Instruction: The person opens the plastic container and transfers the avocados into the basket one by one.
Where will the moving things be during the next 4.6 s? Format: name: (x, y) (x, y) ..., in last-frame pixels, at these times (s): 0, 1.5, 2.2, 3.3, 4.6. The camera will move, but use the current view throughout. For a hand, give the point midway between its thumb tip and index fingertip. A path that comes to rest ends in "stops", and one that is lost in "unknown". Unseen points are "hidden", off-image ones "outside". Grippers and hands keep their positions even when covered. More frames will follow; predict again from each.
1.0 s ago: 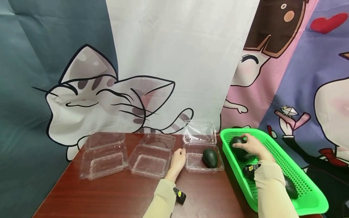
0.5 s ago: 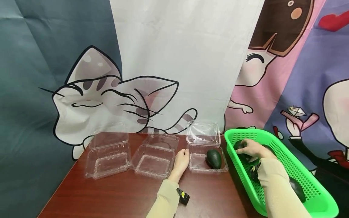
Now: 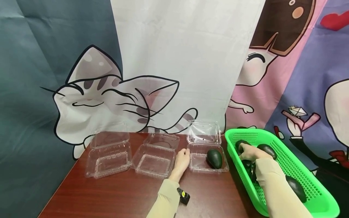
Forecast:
dark green avocado: (214, 159) (214, 159) (212, 159) (206, 158) (227, 141)
right hand: (239, 156) (225, 138) (209, 153) (203, 158) (223, 140)

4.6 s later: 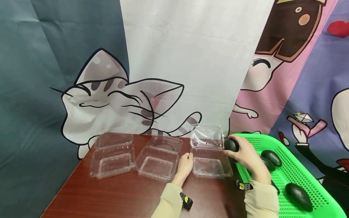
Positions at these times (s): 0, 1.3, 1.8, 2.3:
dark green avocado: (231, 145) (276, 167) (275, 174) (276, 176)
right hand: (227, 144) (270, 166) (270, 174) (269, 169)

